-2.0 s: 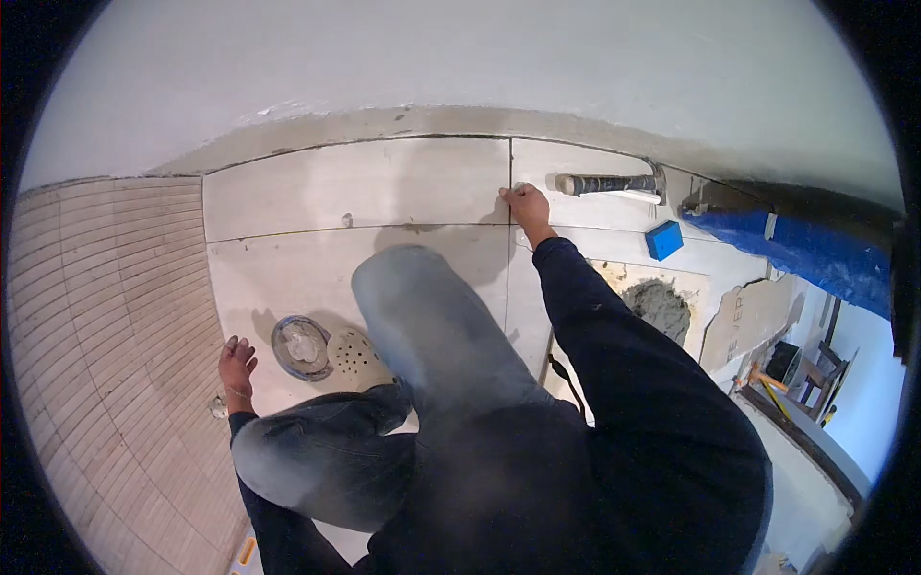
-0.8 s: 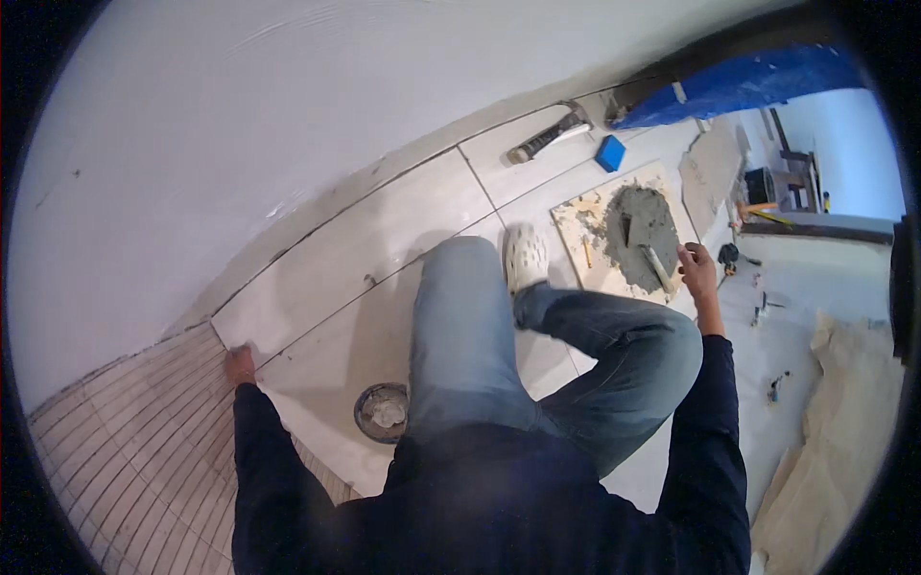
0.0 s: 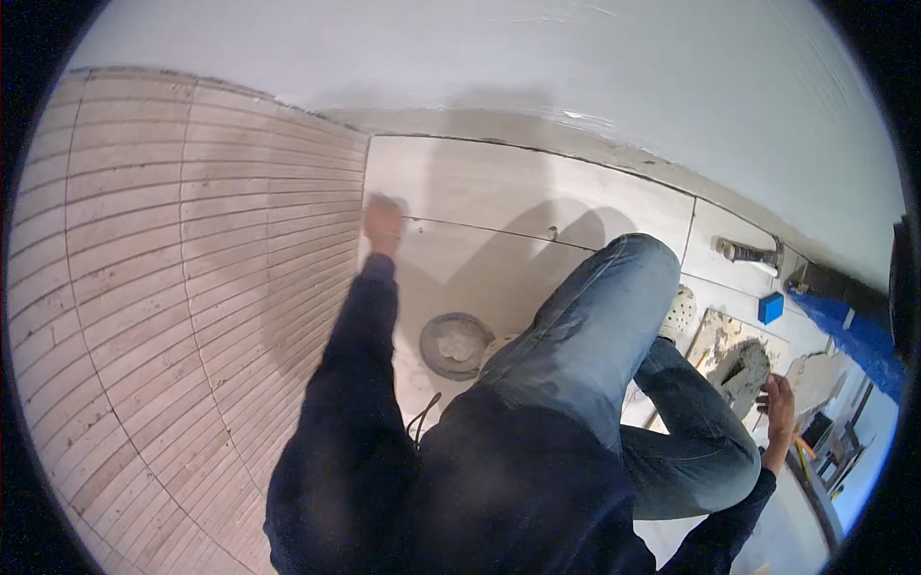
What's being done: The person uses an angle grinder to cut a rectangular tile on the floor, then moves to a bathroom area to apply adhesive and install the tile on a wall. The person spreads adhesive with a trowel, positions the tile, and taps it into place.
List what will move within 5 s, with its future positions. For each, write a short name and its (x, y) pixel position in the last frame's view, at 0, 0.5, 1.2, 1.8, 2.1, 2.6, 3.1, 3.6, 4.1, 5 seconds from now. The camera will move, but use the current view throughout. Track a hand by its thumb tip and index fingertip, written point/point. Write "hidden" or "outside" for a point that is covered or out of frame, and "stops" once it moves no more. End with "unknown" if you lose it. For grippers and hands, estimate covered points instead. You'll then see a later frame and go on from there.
left hand: (407, 202)/(393, 193) (448, 223)/(404, 209) (489, 213)/(456, 184) (593, 229)/(599, 198) (594, 231)/(598, 197) (592, 233)/(595, 197) (596, 235)/(601, 199) (546, 229)/(544, 178) (545, 227)/(546, 180) (493, 221)/(453, 202)
right hand: (773, 379)/(770, 379) (773, 373)/(769, 373) (774, 368)/(766, 368) (761, 388)/(751, 390) (761, 385)/(750, 388) (763, 387)/(751, 389) (766, 381)/(756, 381) (770, 369)/(760, 370) (773, 366)/(762, 366) (776, 348)/(768, 344)

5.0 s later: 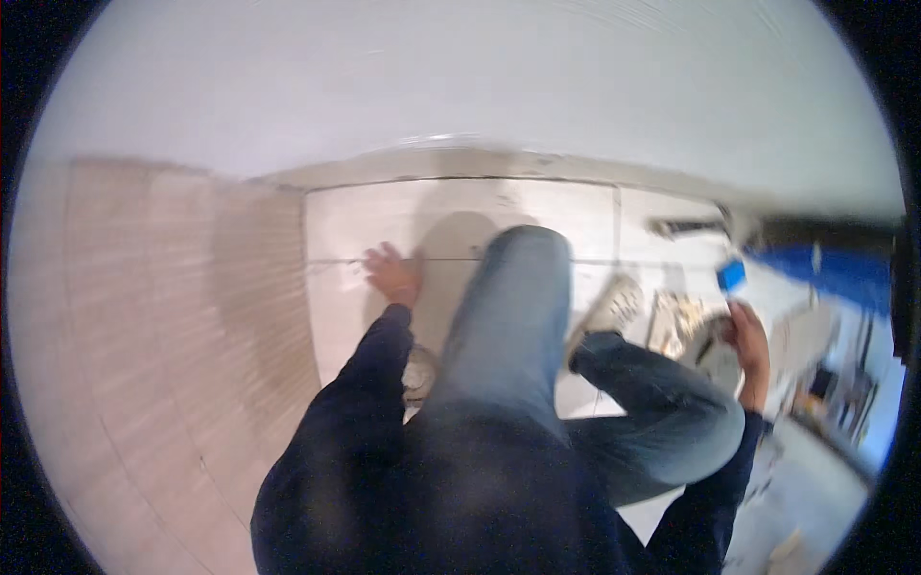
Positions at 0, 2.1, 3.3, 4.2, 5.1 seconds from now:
left hand: (415, 254)/(376, 245) (344, 268)/(315, 263) (624, 238)/(621, 211) (542, 290)/(545, 261) (536, 264)/(541, 232)
right hand: (730, 300)/(722, 299) (711, 252)/(706, 263) (666, 357)/(662, 362) (640, 295)/(638, 292) (632, 274)/(625, 270)

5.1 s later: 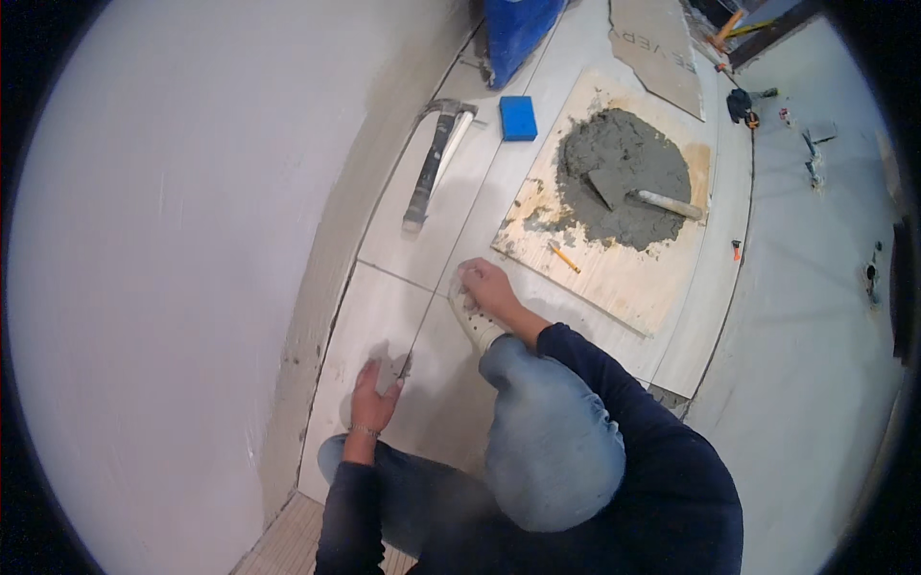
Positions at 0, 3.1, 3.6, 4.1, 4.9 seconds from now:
wooden board with mortar: (609, 197) (620, 196) (647, 215) (655, 222) (655, 222)
right hand: (460, 274)/(459, 272) (537, 179)/(542, 159) (564, 222)/(567, 199) (506, 166)/(522, 159) (506, 154)/(526, 138)

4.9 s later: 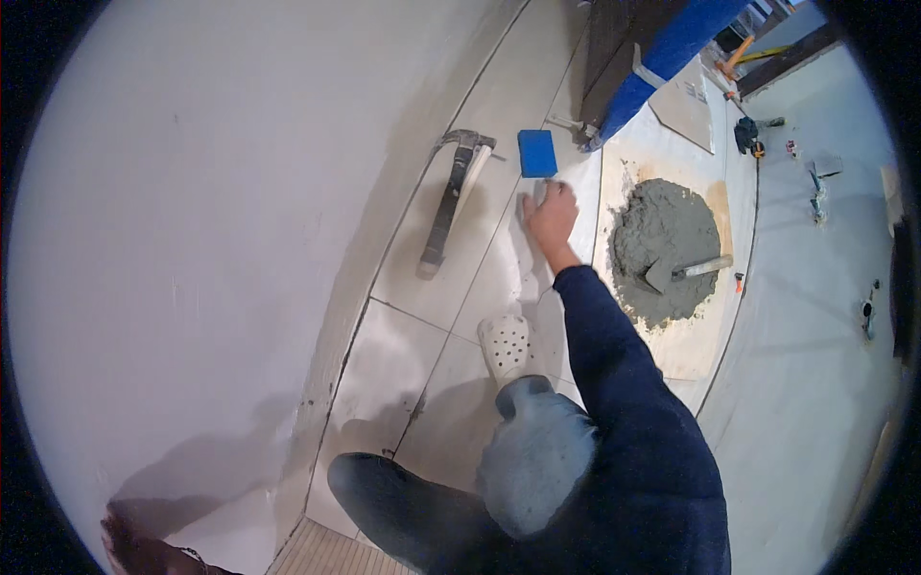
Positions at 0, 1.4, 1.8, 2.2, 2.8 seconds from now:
blue sponge: (537, 152) (570, 259) (577, 263) stops
right hand: (526, 197)/(547, 180) (554, 280)/(579, 256) (588, 377)/(602, 354) (640, 441)/(656, 430) (694, 388)/(714, 377)

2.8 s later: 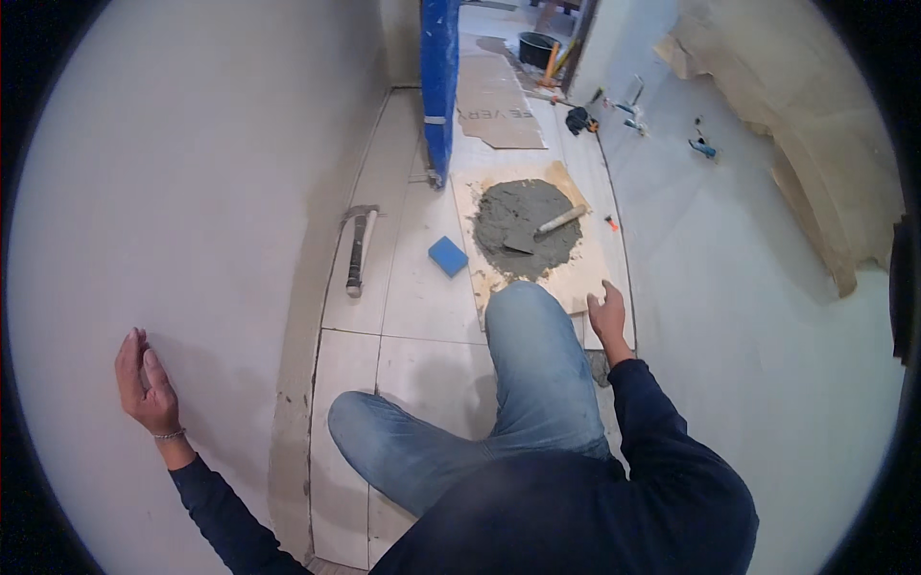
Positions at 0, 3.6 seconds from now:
brown door with blue film: (437, 83) (520, 49)
right hand: (589, 297)/(605, 281) outside

